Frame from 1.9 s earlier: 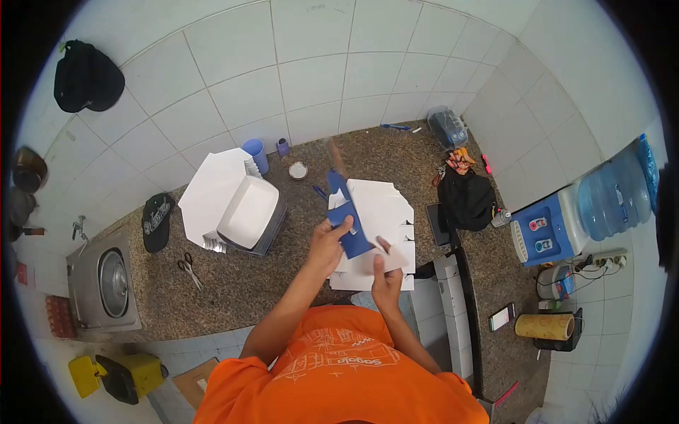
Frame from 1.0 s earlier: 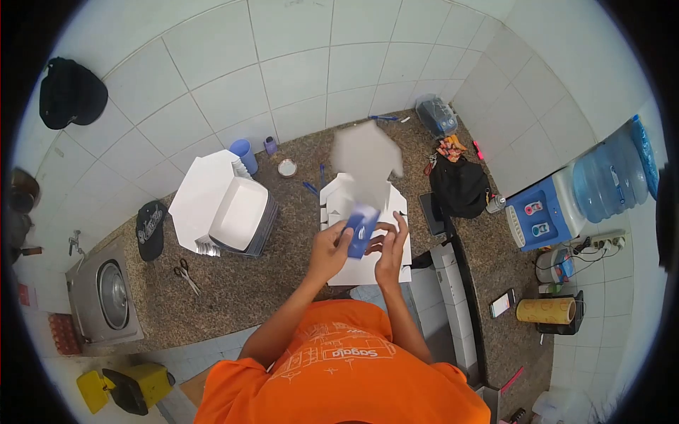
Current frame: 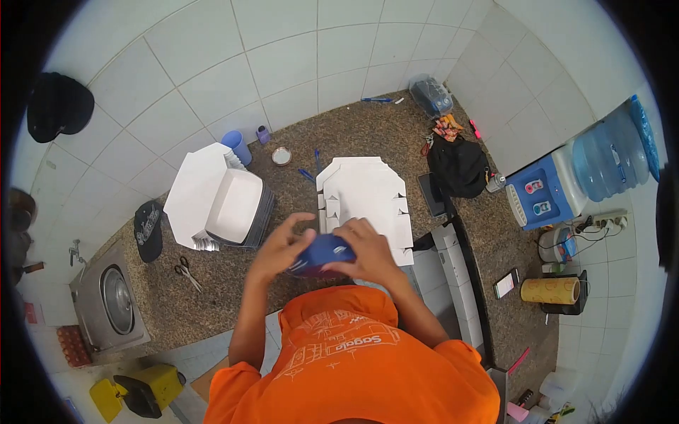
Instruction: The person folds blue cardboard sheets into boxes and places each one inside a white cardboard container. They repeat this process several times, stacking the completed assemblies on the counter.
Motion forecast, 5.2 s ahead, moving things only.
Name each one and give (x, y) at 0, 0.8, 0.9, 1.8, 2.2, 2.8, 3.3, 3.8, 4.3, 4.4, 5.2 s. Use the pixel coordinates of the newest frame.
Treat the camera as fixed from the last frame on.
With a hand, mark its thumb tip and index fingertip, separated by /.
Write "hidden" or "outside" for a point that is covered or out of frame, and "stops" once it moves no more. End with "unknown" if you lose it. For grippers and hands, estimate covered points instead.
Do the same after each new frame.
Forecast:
blue and white foldable cardboard box: (321, 255) (328, 281) (337, 287) (311, 262) (308, 254) (328, 251) (307, 213) (299, 211) (293, 212) (293, 212) (287, 214)
left hand: (312, 232)/(312, 220) (322, 281)/(329, 287) (325, 283)/(332, 284) (311, 254)/(316, 261) (309, 247)/(311, 259) (322, 266)/(330, 253) (299, 214)/(300, 206) (310, 212)/(318, 219) (310, 219)/(322, 220) (316, 222)/(327, 226) (281, 251)/(255, 221)
right hand: (328, 269)/(336, 237) (335, 244)/(328, 236) (325, 260)/(316, 251) (334, 254)/(330, 236) (328, 244)/(322, 234) (324, 242)/(324, 240) (316, 252)/(322, 237) (327, 231)/(323, 217) (327, 231)/(326, 224) (324, 229)/(326, 222) (348, 190)/(329, 192)

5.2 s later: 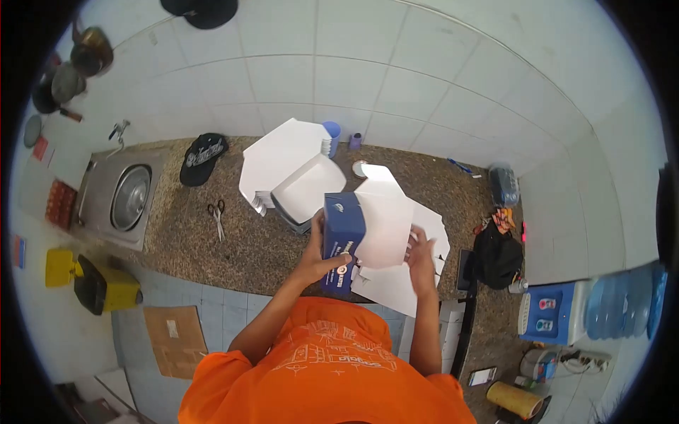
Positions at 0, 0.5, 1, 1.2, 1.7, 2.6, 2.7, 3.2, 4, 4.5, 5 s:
blue and white foldable cardboard box: (366, 225) (346, 205) (295, 171) (299, 171) (299, 170) (298, 171) (297, 171) (302, 172) stops
blue and white foldable cardboard box: (401, 270) (401, 270) (401, 270) (401, 270) (401, 270) (401, 270) (401, 270) (401, 270) (401, 270) (399, 251) (413, 242)
left hand: (348, 253)/(334, 214) (347, 265)/(346, 232) (300, 229)/(293, 220) (297, 229)/(289, 222) (294, 229)/(287, 226) (295, 227)/(272, 199) (294, 225)/(272, 197) (300, 210)/(274, 194) (304, 217)/(281, 197) (354, 263)/(353, 260) (381, 234)/(385, 247)
right hand: (425, 233)/(405, 225) (389, 219)/(374, 218) (322, 173)/(326, 161) (330, 169)/(333, 153) (325, 165)/(333, 145) (278, 203)/(285, 199) (277, 208)/(283, 202) (321, 147)/(328, 153) (359, 231)/(372, 210) (401, 287)/(401, 284) (416, 279)/(423, 289)

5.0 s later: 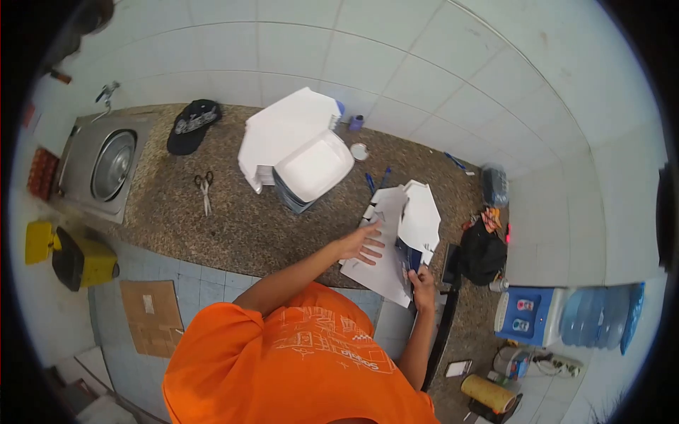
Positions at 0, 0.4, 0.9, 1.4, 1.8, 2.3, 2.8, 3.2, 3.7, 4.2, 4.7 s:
blue and white foldable cardboard box: (414, 233) (405, 236) (414, 231) (434, 232) (401, 224) (390, 222) (410, 223) (418, 240) (365, 311) (346, 309) (328, 289)
blue and white foldable cardboard box: (384, 252) (384, 252) (386, 241) (396, 237) (394, 241) (392, 246) stops
left hand: (379, 221)/(379, 234) (381, 227)/(378, 228) (390, 249)/(390, 214) (365, 222)/(355, 206) (363, 237)/(362, 225) (404, 236)/(403, 234) (415, 255)/(420, 260) (415, 267)/(420, 275) (364, 303)/(361, 304) (339, 312)/(335, 299) (319, 361)/(305, 328)
right hand: (409, 270)/(415, 280) (412, 256)/(413, 263) (401, 255)/(400, 259) (424, 264)/(425, 266) (420, 272)/(421, 266) (398, 284)/(415, 272) (414, 285)/(431, 272) (400, 286)/(413, 279) (386, 293)/(386, 285) (348, 329)/(344, 307) (376, 288)/(363, 272)

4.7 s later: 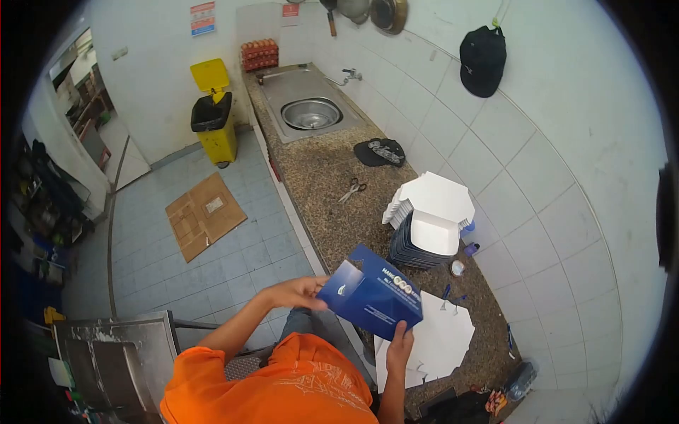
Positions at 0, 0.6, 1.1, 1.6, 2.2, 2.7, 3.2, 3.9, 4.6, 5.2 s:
blue and white foldable cardboard box: (373, 295) (358, 351) (355, 340) (345, 318) (322, 264) (312, 258) (349, 286) (343, 252) (416, 249) (438, 227)
left hand: (330, 304)/(346, 284) (347, 345)/(350, 349) (348, 328)/(350, 337) (341, 310)/(337, 319) (328, 262)/(333, 262) (334, 256)/(342, 269) (302, 250)/(323, 215) (325, 275)/(321, 240) (401, 272)/(417, 235) (406, 241)/(408, 232)
right hand: (402, 323)/(401, 314) (360, 347)/(358, 332) (361, 347)/(354, 330) (348, 308)/(346, 300) (330, 295)/(339, 285) (336, 274)/(340, 260) (377, 275)/(387, 267) (400, 262)/(389, 253) (420, 258)/(419, 257) (453, 237)/(461, 234)

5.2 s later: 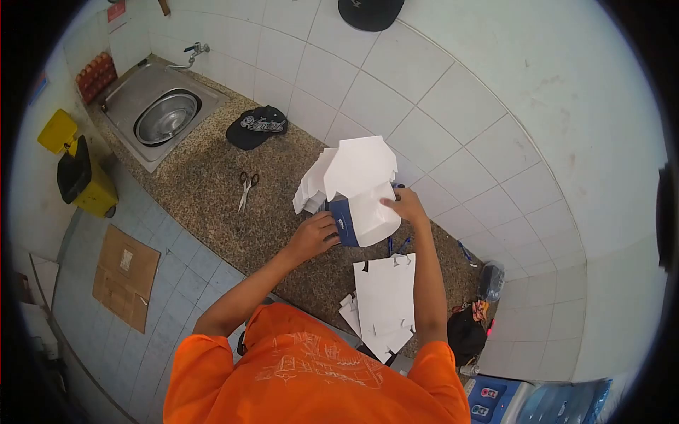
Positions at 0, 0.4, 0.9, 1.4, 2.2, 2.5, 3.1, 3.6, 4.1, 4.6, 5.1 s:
blue and white foldable cardboard box: (389, 300) (389, 300) (389, 300) (389, 300) (389, 300) (389, 300) (389, 300) (414, 303) (420, 314) (445, 314) (449, 314)
left hand: (338, 241)/(337, 231) (341, 239)/(337, 232) (343, 243)/(334, 237) (342, 242)/(333, 215) (353, 233)/(337, 199) (353, 238)/(341, 208) (352, 238)/(343, 212) (387, 280)/(383, 278) (405, 284)/(399, 289) (401, 292)/(405, 283) (432, 331)/(434, 307)
right hand: (383, 205)/(389, 196) (384, 198)/(392, 194) (368, 207)/(375, 195) (335, 204)/(345, 205) (373, 181)/(375, 186) (391, 183)/(386, 191) (360, 309)/(377, 292) (417, 316)/(412, 321) (391, 333)/(395, 330) (431, 348)/(428, 338) (400, 338)/(425, 326)

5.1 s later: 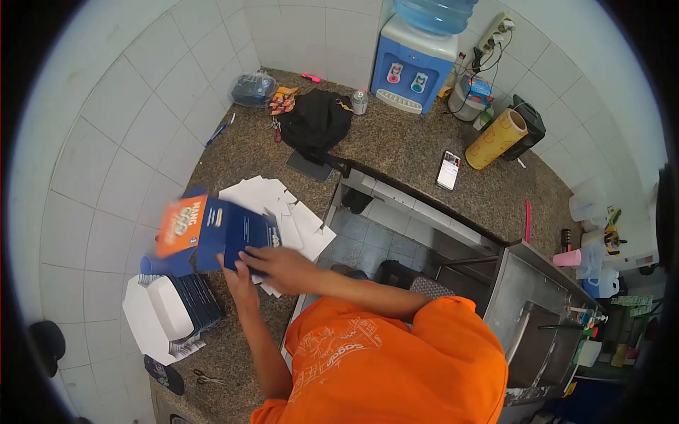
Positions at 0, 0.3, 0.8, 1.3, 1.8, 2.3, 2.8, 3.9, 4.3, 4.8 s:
blue and white foldable cardboard box: (221, 231) (227, 241) (211, 235) (226, 235) (207, 238) (285, 262) (275, 298) (283, 313) (265, 314) (254, 320)
left hand: (236, 263)/(224, 240) (217, 251)/(219, 243) (232, 235)/(229, 223) (217, 242)/(221, 230) (227, 248)/(241, 237) (254, 283)/(259, 274) (248, 284)/(240, 270) (290, 307)/(297, 299) (266, 300)/(277, 299) (258, 303)/(266, 298)
right hand: (263, 280)/(241, 256) (275, 275)/(259, 242) (266, 232)/(251, 210) (269, 260)/(250, 241) (263, 259)/(250, 246) (271, 249)/(265, 237) (273, 309)/(257, 288) (250, 289)/(245, 290) (260, 285)/(251, 274) (245, 295)/(241, 296)

